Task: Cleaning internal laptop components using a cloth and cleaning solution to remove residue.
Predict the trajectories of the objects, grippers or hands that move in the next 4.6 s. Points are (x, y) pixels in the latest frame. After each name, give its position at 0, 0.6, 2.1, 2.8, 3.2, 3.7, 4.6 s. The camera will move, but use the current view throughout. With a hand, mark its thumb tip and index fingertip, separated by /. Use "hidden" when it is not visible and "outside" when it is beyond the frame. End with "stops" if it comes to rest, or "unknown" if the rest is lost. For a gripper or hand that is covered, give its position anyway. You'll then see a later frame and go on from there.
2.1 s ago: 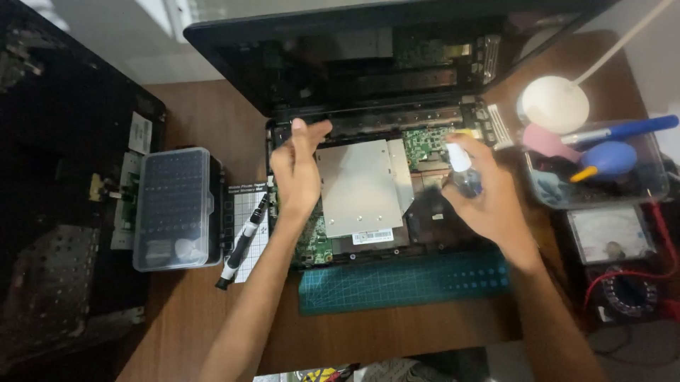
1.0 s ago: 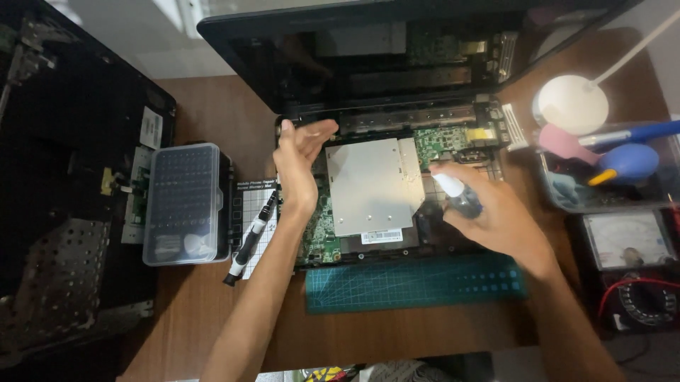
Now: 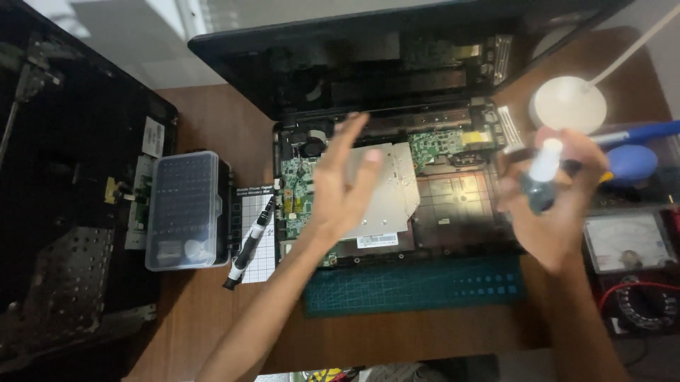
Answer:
small clear spray bottle: (542, 178) (581, 162) (559, 217) stops
light blue cloth: hidden hidden hidden hidden hidden (612, 160) (407, 198)
left hand: (376, 152)/(366, 113) (546, 181)/(584, 137) (556, 185)/(579, 175) (566, 184)/(547, 191) (571, 183)/(558, 194) (597, 158)/(620, 148) (395, 197)/(412, 178)
right hand: (504, 183)/(555, 151) (565, 172)/(613, 126) (635, 186)/(627, 167) (582, 202)/(573, 184) (585, 204)/(578, 182) (623, 161)/(640, 148) (402, 188)/(404, 170)

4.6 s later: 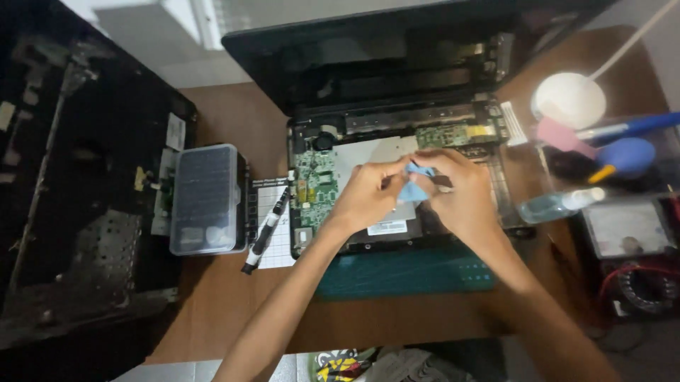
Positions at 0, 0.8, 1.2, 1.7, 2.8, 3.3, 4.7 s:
light blue cloth: (415, 183) (401, 136) (411, 168) (418, 180) (402, 161) (413, 176) (411, 174)
left hand: (404, 183)/(420, 165) (399, 229)/(385, 140) (398, 229)/(379, 140) (398, 226)/(397, 156) (392, 218)/(376, 148) (392, 225)/(372, 143) (393, 225)/(372, 139)
right hand: (411, 174)/(413, 157) (415, 160)/(407, 156) (420, 180)/(404, 168) (422, 186)/(413, 179) (422, 170)/(406, 155) (417, 192)/(421, 148) (422, 177)/(419, 171)

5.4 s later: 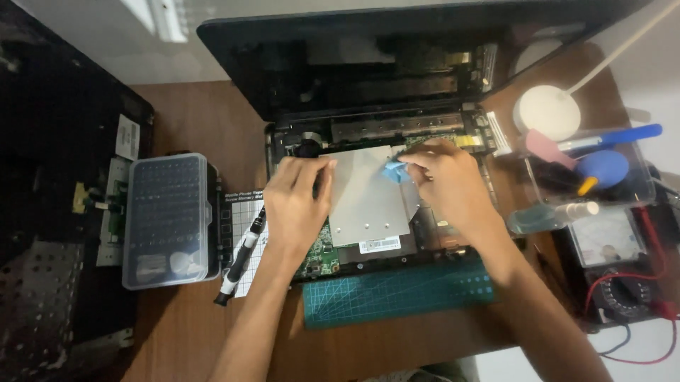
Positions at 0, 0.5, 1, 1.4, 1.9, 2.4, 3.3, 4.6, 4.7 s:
light blue cloth: (396, 171) (392, 166) (394, 174) (398, 176) (387, 170) (396, 162) (396, 188) (390, 154) (389, 158)
left hand: (332, 163)/(333, 165) (315, 167)/(317, 174) (321, 179)/(318, 162) (308, 149)/(323, 146) (287, 142)/(314, 154) (287, 148)/(314, 160) (305, 161)/(315, 168) (309, 154)/(313, 166) (309, 154)/(314, 167)
right hand: (411, 168)/(401, 163) (407, 166)/(397, 160) (406, 176)/(400, 161) (406, 176)/(402, 160) (402, 169)/(390, 160) (400, 161)/(400, 147) (401, 191)/(397, 195) (403, 160)/(391, 148) (399, 164)/(393, 156)

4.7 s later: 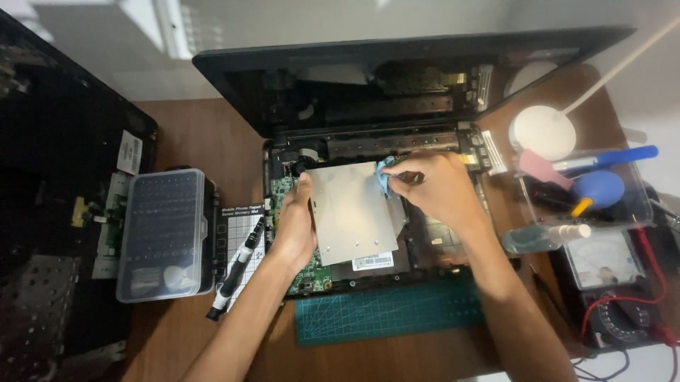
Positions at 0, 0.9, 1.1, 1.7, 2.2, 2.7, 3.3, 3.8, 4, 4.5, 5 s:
light blue cloth: (382, 177) (389, 188) (385, 176) (385, 178) (395, 217) (395, 190) (401, 197) (368, 193) (351, 185) (359, 193) (366, 203)
left hand: (304, 173)/(310, 184) (303, 171)/(306, 183) (306, 166)/(310, 178) (304, 171)/(308, 182) (304, 175)/(309, 186) (305, 169)/(311, 182) (306, 176)/(313, 188) (308, 167)/(315, 179) (308, 167)/(318, 178) stops
right hand: (393, 184)/(387, 176) (389, 188)/(386, 181) (396, 171)/(383, 165) (397, 170)/(383, 164) (398, 211)/(392, 208) (408, 188)/(398, 182) (399, 210)/(393, 203) (373, 203)/(368, 195) (370, 192)/(348, 191) (365, 197)/(355, 196) (369, 204)/(359, 204)

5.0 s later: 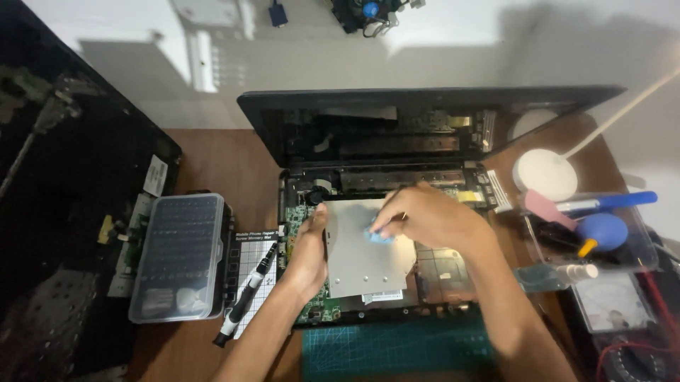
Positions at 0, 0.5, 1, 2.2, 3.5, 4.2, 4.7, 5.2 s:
light blue cloth: (378, 235) (365, 206) (347, 209) (336, 227) (339, 217) (334, 225) (374, 253) (386, 248)
left hand: (323, 200)/(335, 207) (326, 200)/(328, 209) (323, 207)/(337, 212) (291, 192)/(331, 196) (290, 185)/(324, 194) (296, 186)/(327, 192) (296, 182)/(326, 194) (310, 189)/(324, 198)
right hand: (381, 235)/(372, 235) (369, 207)/(358, 204) (354, 215)/(342, 202) (351, 228)/(336, 228) (361, 215)/(336, 212) (354, 226)/(331, 221) (378, 243)/(365, 247) (396, 251)/(396, 246)

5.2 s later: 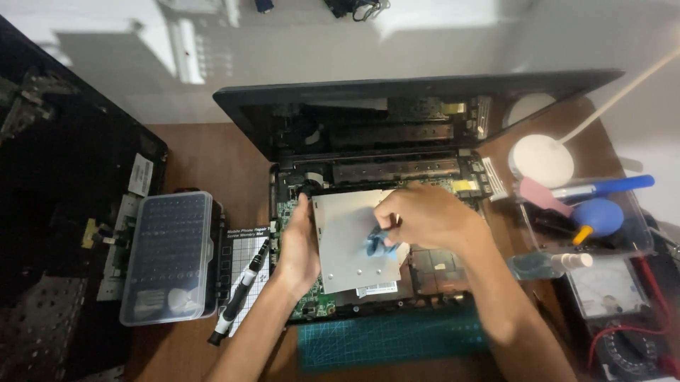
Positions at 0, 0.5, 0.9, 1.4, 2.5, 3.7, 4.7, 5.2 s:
light blue cloth: (379, 242) (361, 251) (384, 272) (378, 244) (332, 252) (330, 235) (334, 297) (347, 279)
left hand: (298, 186)/(314, 193) (312, 190)/(330, 195) (310, 191)/(334, 195) (312, 192)/(332, 195) (288, 187)/(324, 188) (282, 189)/(312, 198) (281, 179)/(318, 188) (283, 182)/(319, 189)
right hand: (389, 244)/(389, 240) (371, 255)/(373, 254) (391, 263)/(387, 261) (393, 244)/(398, 246) (350, 238)/(332, 254) (359, 252)/(350, 261) (338, 294)/(335, 297) (348, 277)/(344, 280)

